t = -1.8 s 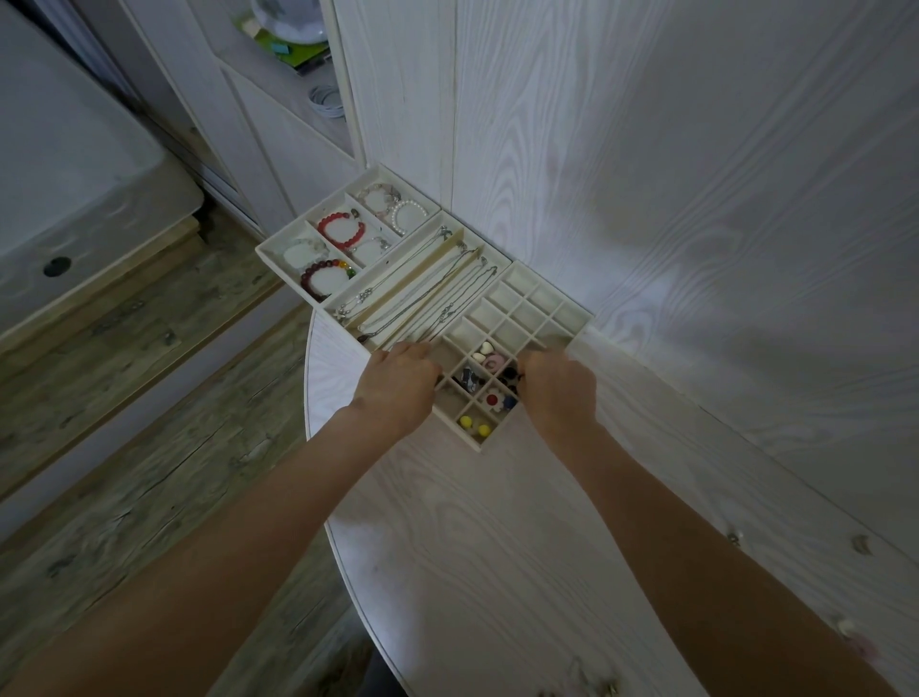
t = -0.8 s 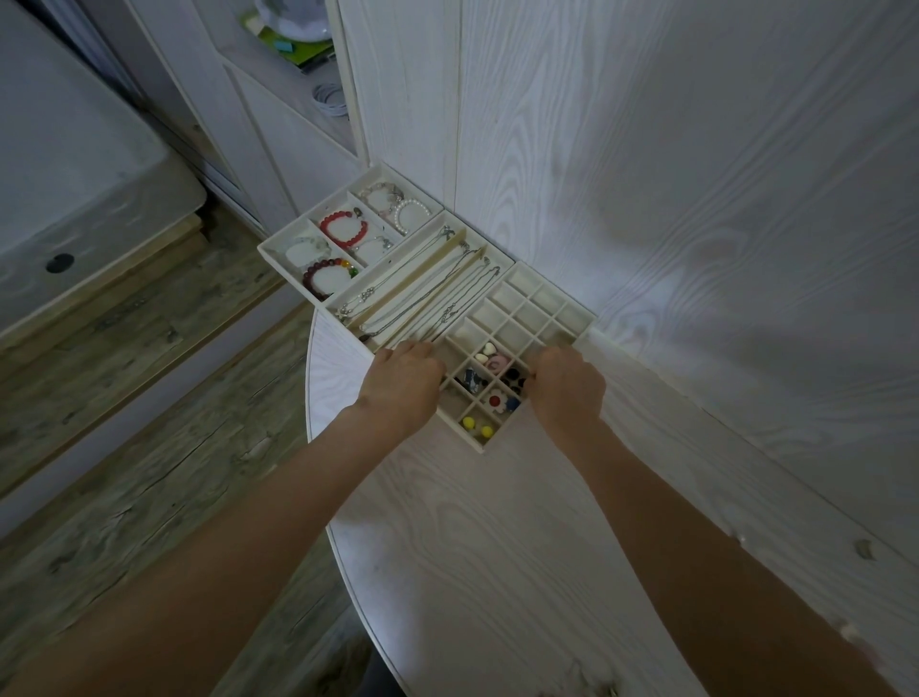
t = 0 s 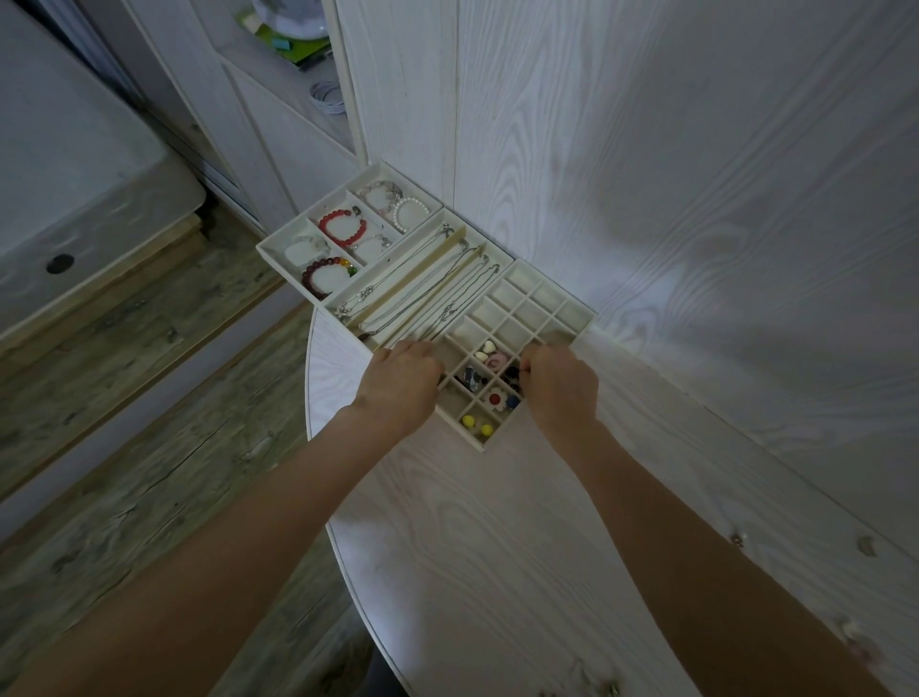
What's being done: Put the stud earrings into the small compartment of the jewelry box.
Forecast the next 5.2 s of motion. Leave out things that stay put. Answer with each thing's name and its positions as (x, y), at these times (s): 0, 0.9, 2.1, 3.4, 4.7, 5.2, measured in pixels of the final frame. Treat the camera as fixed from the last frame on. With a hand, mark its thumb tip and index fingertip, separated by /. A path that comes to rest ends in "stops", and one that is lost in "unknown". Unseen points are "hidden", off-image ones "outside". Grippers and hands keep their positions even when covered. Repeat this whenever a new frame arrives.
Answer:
small silver pearl earring: (738, 540) (738, 540) (738, 540) (738, 540) (759, 550) (789, 570)
left hand: (429, 374)/(441, 357) (430, 372)/(440, 358) (428, 373)/(437, 363) (436, 374)/(452, 360) (724, 539)/(730, 539) (771, 545)/(755, 534)
right hand: (539, 360)/(532, 369) (556, 356)/(549, 368) (534, 400)/(536, 394) (553, 364)/(556, 371) (746, 541)/(740, 534) (764, 532)/(752, 530)

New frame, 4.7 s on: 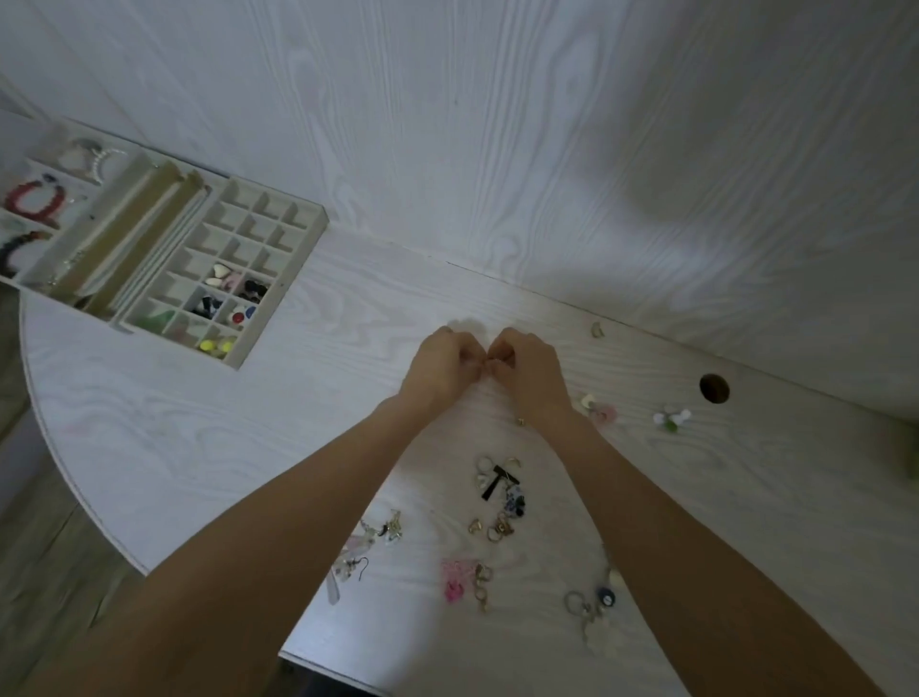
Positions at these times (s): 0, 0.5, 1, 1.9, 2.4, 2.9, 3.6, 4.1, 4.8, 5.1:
small silver pearl earring: (485, 361) (435, 349) (254, 327) (146, 278) (156, 291) (160, 293) (164, 291) (168, 287) stops
left hand: (475, 367)/(482, 366) (441, 341)/(435, 338) (267, 319)/(273, 321) (71, 338)/(109, 280) (83, 345)/(108, 281) (83, 340)/(98, 278) (84, 340)/(92, 280) (77, 337)/(91, 281) (95, 332)/(123, 278) (100, 332)/(124, 277)
right hand: (492, 362)/(489, 359) (442, 334)/(433, 336) (273, 316)/(265, 314) (162, 268)/(163, 279) (185, 282)/(179, 298) (189, 283)/(191, 303) (178, 271)/(183, 269) (169, 281)/(167, 276) stops

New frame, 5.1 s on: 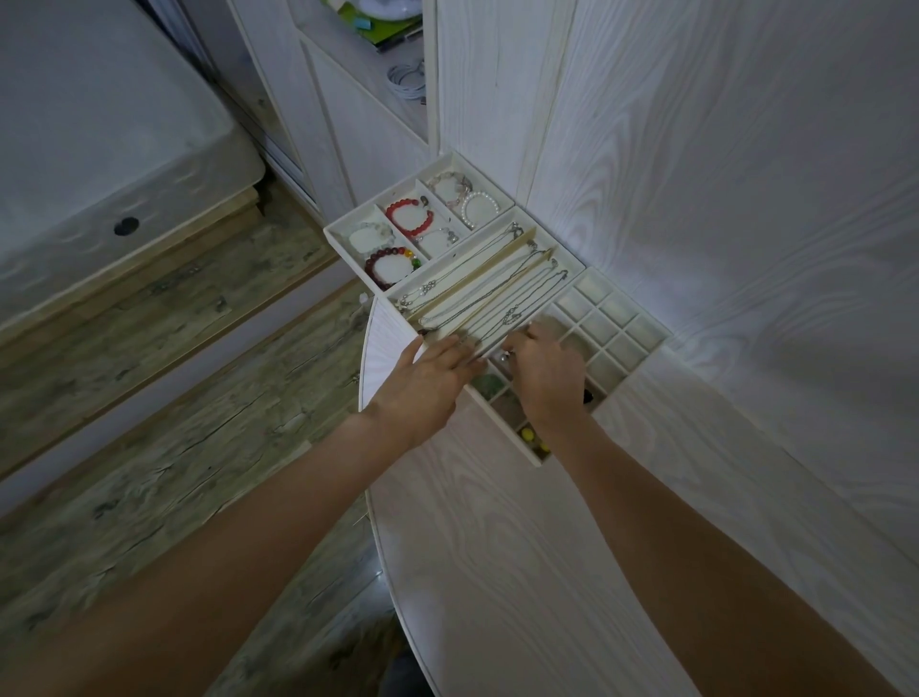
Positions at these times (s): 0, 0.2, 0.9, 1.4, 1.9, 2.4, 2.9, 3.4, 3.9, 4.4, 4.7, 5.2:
green bead earring with white bow: outside outside outside outside outside outside (843, 570) (633, 393) (606, 362) (614, 364) (610, 365) (608, 369)
green bead earring with white bow: hidden hidden outside outside outside outside outside hidden hidden hidden (658, 380) hidden
left hand: (449, 383)/(488, 341) (452, 384)/(489, 342) (648, 491)/(666, 459) outside/(901, 679) outside outside (854, 575)/(838, 584) (622, 389)/(628, 385) (606, 358)/(605, 358) (609, 349)/(609, 349) (606, 355)/(607, 355) (599, 345)/(596, 353)
right hand: (519, 351)/(510, 338) (521, 350)/(513, 341) (701, 509)/(691, 478) outside outside outside (863, 572)/(870, 572) (650, 383)/(647, 384) (611, 359)/(617, 366) (623, 366)/(624, 364) (620, 372)/(620, 369) (621, 370)/(626, 364)

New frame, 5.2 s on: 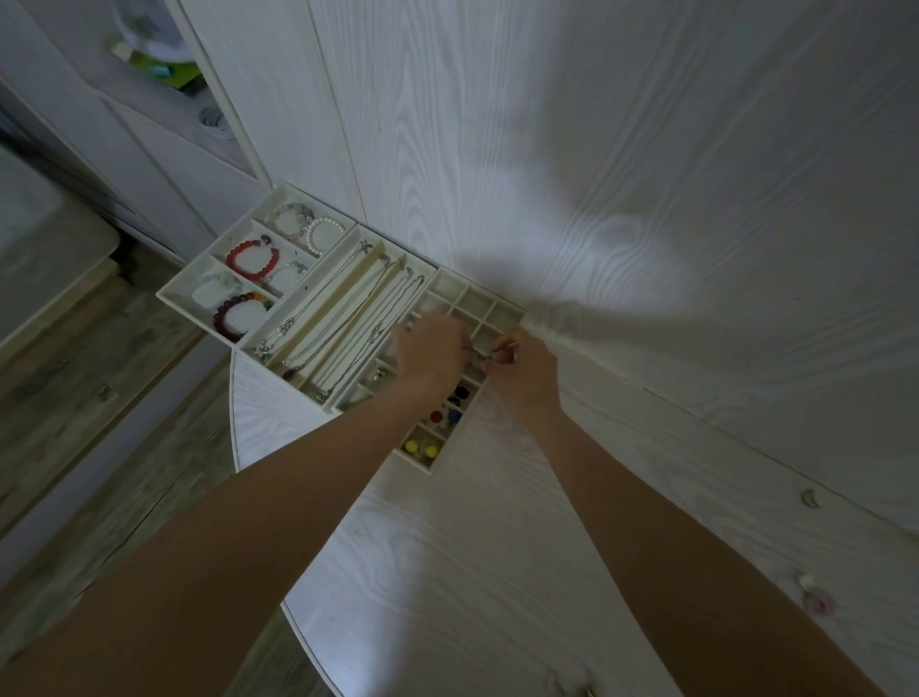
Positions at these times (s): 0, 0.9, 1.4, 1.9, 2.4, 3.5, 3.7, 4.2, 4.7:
green bead earring with white bow: hidden hidden hidden (507, 363) (495, 360) (477, 363) stops
left hand: (461, 341)/(461, 348) (466, 353)/(473, 350) (468, 353)/(476, 354) (487, 358)/(496, 346) (485, 361)/(485, 358) (468, 350)/(467, 346) (472, 351)/(473, 345) (467, 348)/(465, 346) (437, 368)/(457, 356)
right hand: (487, 359)/(490, 351) (487, 359)/(489, 358) (494, 353)/(492, 360) (503, 356)/(491, 331) (484, 364)/(469, 344) (469, 373)/(474, 370) (468, 365)/(476, 371) (484, 365)/(484, 367) (484, 361)/(491, 367)

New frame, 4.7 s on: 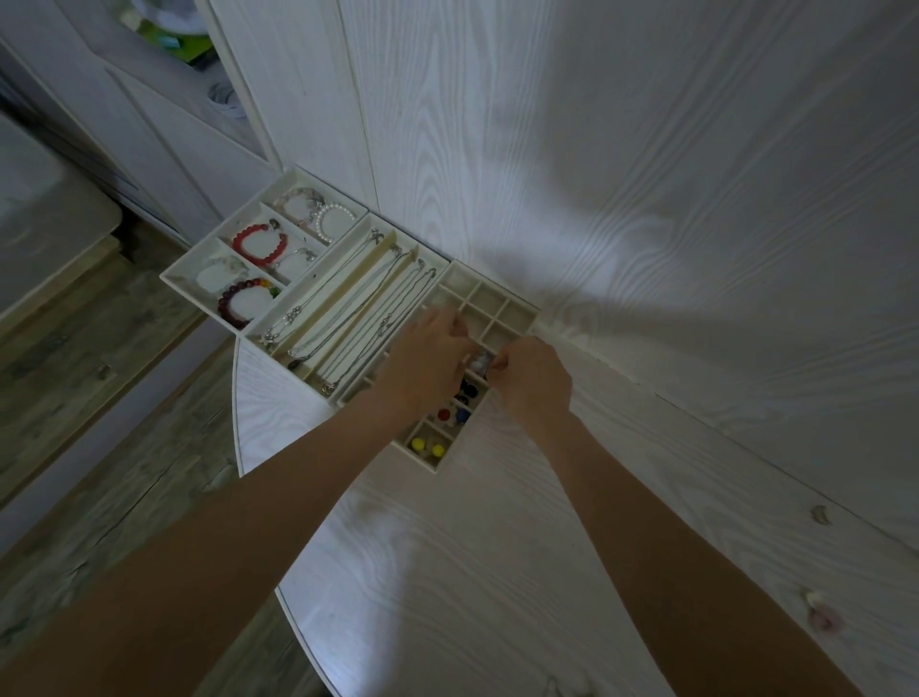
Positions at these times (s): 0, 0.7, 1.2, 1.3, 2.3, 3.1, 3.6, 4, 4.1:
left hand: (447, 365)/(468, 354) (444, 391)/(476, 364) (379, 305)/(389, 284) (367, 289)/(373, 267) (378, 291)/(377, 239) (375, 292)/(377, 270) (373, 289)/(378, 271) (415, 346)/(414, 350) (443, 377)/(439, 378)
right hand: (495, 360)/(501, 366) (501, 352)/(505, 375) (473, 311)/(470, 337) (444, 283)/(447, 313) (424, 248)/(416, 247) (408, 249)/(413, 257) (414, 245)/(417, 256) (486, 332)/(475, 331) (514, 374)/(500, 365)

